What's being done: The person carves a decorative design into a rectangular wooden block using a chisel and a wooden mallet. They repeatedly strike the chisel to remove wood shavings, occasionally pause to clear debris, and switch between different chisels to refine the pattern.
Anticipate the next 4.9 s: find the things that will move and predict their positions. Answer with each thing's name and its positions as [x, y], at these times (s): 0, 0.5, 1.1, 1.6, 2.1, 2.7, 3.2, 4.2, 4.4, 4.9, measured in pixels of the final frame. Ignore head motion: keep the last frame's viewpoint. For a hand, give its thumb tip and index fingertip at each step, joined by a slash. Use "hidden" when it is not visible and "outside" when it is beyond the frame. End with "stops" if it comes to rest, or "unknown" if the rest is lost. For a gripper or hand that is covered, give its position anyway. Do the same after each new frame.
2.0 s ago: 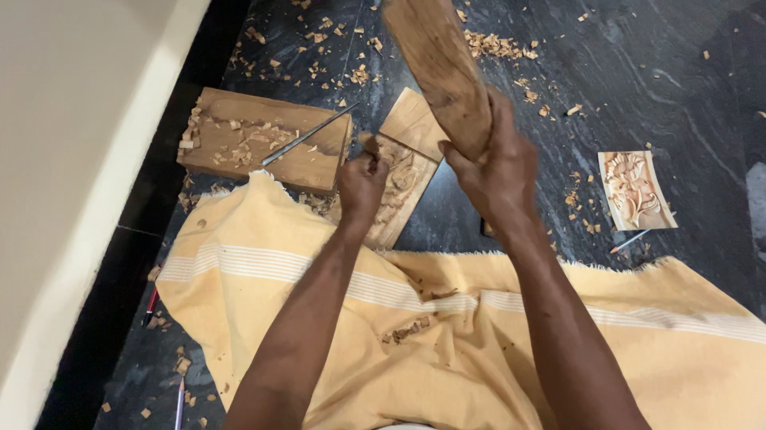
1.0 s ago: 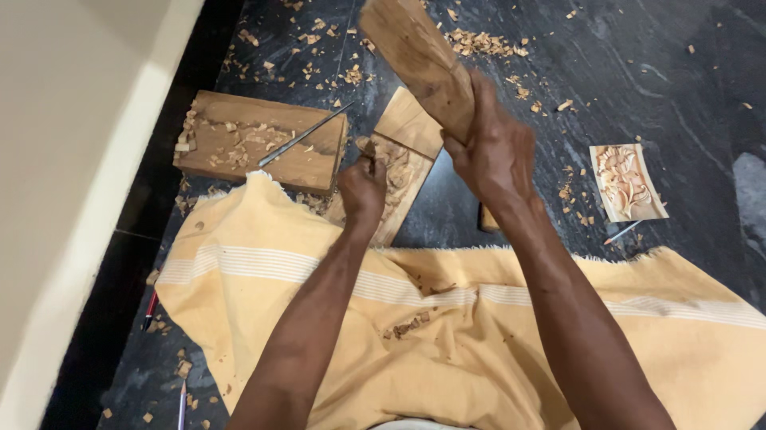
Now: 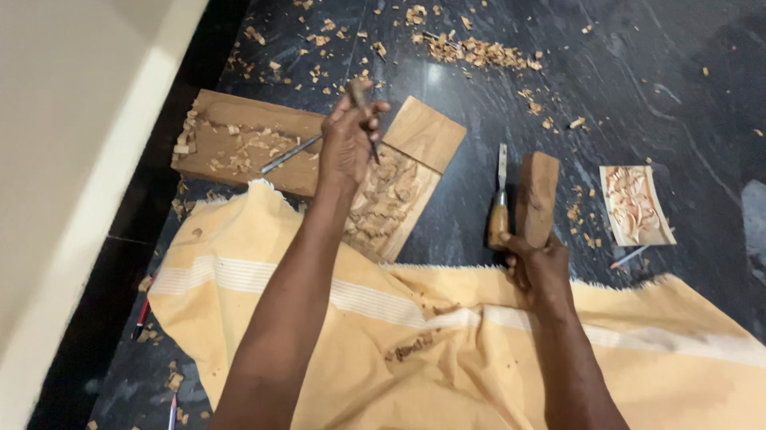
wooden block mallet: [535, 213] [529, 214] [531, 218] [538, 199] [462, 102] [468, 100] [464, 130] [512, 83] [511, 82] [479, 103]
small chisel with dark wooden handle: [366, 122] [403, 147] [402, 142] [410, 152] [410, 152] [414, 155] stops
left hand: [371, 111]/[370, 85] [405, 134]/[404, 114] [402, 143]/[407, 128] [418, 153]/[418, 149] [414, 152]/[418, 148] [415, 155]/[421, 154] stops
right hand: [504, 236]/[515, 236] [501, 239]/[508, 242] [503, 239]/[512, 242] [502, 230]/[522, 221] [472, 155]/[485, 82] [462, 154]/[489, 92] [472, 167]/[499, 111] [487, 146]/[525, 88] [488, 147]/[525, 90] [474, 156]/[499, 101]

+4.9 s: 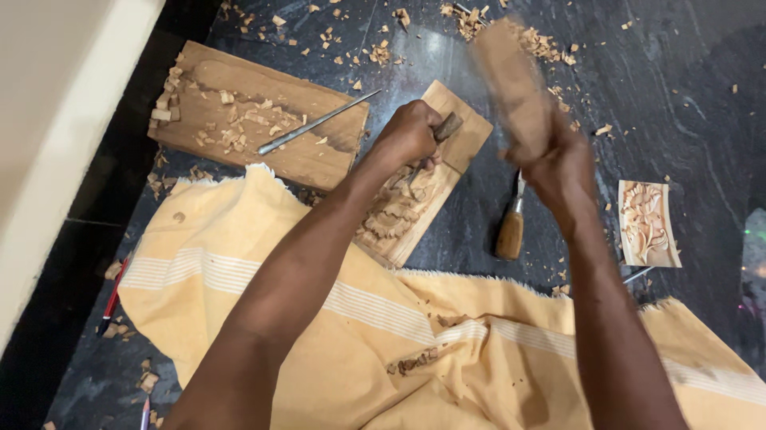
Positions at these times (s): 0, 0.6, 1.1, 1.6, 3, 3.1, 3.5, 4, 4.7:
wooden block mallet: [517, 96] [492, 123] [496, 122] [538, 89] [490, 84] [477, 106] [502, 77] [481, 108] [509, 66]
left hand: [432, 146]/[442, 144] [433, 150]/[444, 145] [426, 150]/[439, 143] [422, 143]/[428, 128] [423, 147]/[433, 142] [426, 152]/[437, 140] [424, 154]/[431, 144] [423, 155]/[434, 144] [423, 149]/[433, 136]
right hand: [502, 155]/[539, 97] [495, 168]/[516, 110] [493, 174]/[521, 120] [518, 158]/[563, 93] [496, 148]/[521, 86] [490, 156]/[507, 89] [493, 143]/[528, 70] [503, 144]/[518, 88] [505, 128]/[533, 73]

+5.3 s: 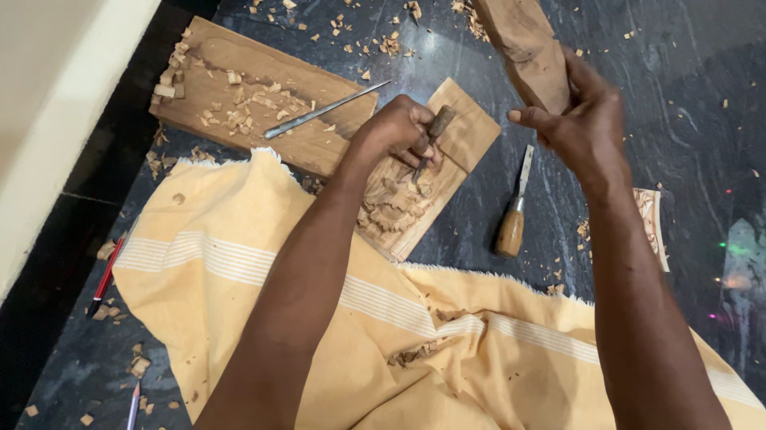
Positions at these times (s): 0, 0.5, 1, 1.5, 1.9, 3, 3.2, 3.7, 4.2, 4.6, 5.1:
wooden block mallet: [527, 50] [513, 87] [526, 91] [532, 92] [522, 74] [499, 106] [509, 99] [510, 73] [459, 89] [473, 50] [491, 63]
small chisel with dark wooden handle: [431, 141] [436, 144] [437, 145] [444, 125] [433, 146] [431, 148] [438, 147] [406, 140] [410, 138] [414, 140] [419, 147]
left hand: [427, 151]/[437, 142] [429, 153]/[441, 147] [433, 157]/[441, 152] [443, 135]/[450, 127] [428, 153]/[441, 146] [428, 160]/[440, 150] [432, 154]/[447, 143] [406, 146]/[411, 130] [413, 142]/[421, 126] [417, 146]/[425, 132] [419, 155]/[430, 145]
right hand: [514, 115]/[552, 49] [503, 156]/[530, 104] [516, 139]/[534, 110] [513, 147]/[553, 99] [509, 142]/[548, 83] [502, 158]/[527, 108] [502, 153]/[535, 100] [502, 137]/[543, 69] [484, 129]/[487, 63] [483, 115]/[497, 60] [495, 129]/[514, 84]

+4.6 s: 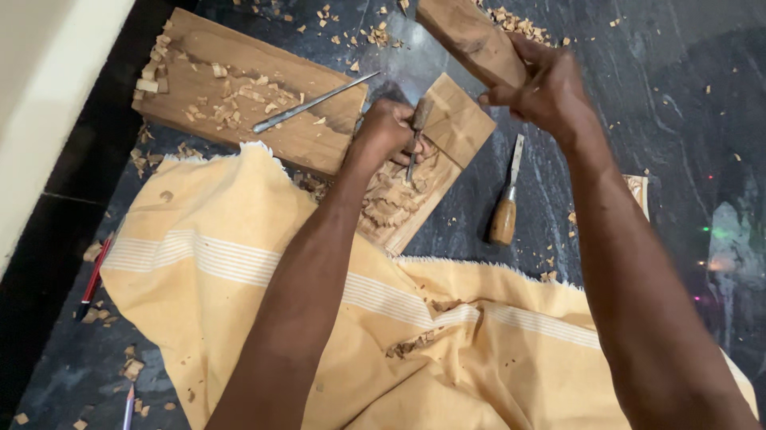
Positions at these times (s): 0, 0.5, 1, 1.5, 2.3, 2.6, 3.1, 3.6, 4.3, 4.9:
wooden block mallet: [475, 44] [493, 57] [510, 77] [525, 65] [442, 90] [430, 82] [476, 94] [555, 209] [632, 202] [657, 186]
small chisel with dark wooden handle: [415, 136] [420, 144] [434, 139] [414, 141] [408, 148] [412, 150] [435, 170] [426, 158] [423, 171] [432, 174]
left hand: [418, 142]/[426, 128] [420, 152]/[431, 142] [430, 150]/[443, 131] [414, 148]/[417, 133] [412, 148]/[414, 141] [413, 151]/[415, 143] [438, 183]/[454, 161] [433, 155]/[428, 151] [428, 168]/[435, 157] [439, 176]/[444, 169]
right hand: [485, 111]/[499, 54] [498, 125]/[516, 78] [507, 134]/[540, 74] [521, 123]/[561, 58] [472, 119]/[461, 67] [465, 119]/[453, 60] [506, 148]/[515, 81] [534, 249]/[570, 214] [584, 249]/[653, 217] [594, 246]/[704, 223]

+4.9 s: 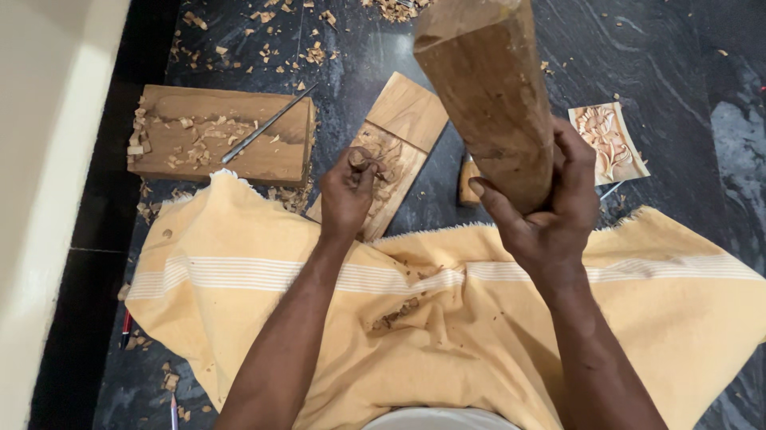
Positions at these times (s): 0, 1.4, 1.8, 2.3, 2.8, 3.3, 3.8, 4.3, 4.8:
wooden block mallet: [497, 107] [476, 133] [410, 171] [457, 143] [408, 168] [444, 147] [443, 148] [423, 143] [427, 138]
small chisel with dark wooden handle: [365, 165] [366, 173] [370, 182] [352, 163] [364, 175] [337, 148] [353, 159] stops
left hand: [373, 165]/[375, 157] [374, 177]/[375, 161] [374, 177]/[376, 171] [364, 163]/[363, 157] [370, 171]/[371, 167] [339, 149]/[338, 135] [358, 159]/[361, 152] [367, 163]/[368, 149] [367, 165]/[369, 152]
right hand: [475, 182]/[546, 126] [466, 197]/[527, 160] [441, 217]/[456, 173] [457, 199]/[502, 161] [433, 211]/[451, 177] [451, 201]/[483, 164] [449, 202]/[490, 165] [430, 199]/[477, 157] [432, 199]/[481, 156]

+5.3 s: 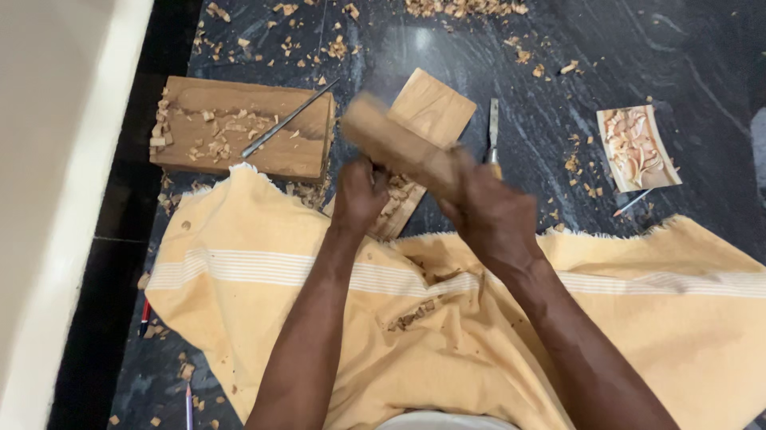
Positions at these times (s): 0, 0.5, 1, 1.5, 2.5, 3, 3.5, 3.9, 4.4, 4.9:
wooden block mallet: [407, 152] [479, 150] [486, 148] [479, 134] [613, 106] [680, 129] [669, 147] [660, 144] [650, 144] [641, 146]
small chisel with dark wooden handle: [375, 174] [349, 155] [364, 145] [379, 151] [347, 138] [333, 123] [352, 139] [359, 144] stops
left hand: [381, 168]/[384, 165] [353, 148]/[347, 136] [367, 150]/[374, 140] [381, 154]/[388, 133] [358, 137]/[354, 127] [347, 126]/[342, 114] [363, 138]/[356, 129] [367, 141]/[361, 133] stops
right hand: [439, 207]/[452, 152] [475, 206]/[516, 161] [484, 205]/[529, 162] [474, 198]/[523, 150] [583, 166]/[626, 129] [636, 171]/[643, 183] [623, 185]/[634, 184] [616, 187]/[626, 184] [607, 188]/[618, 183] [599, 190]/[614, 183]

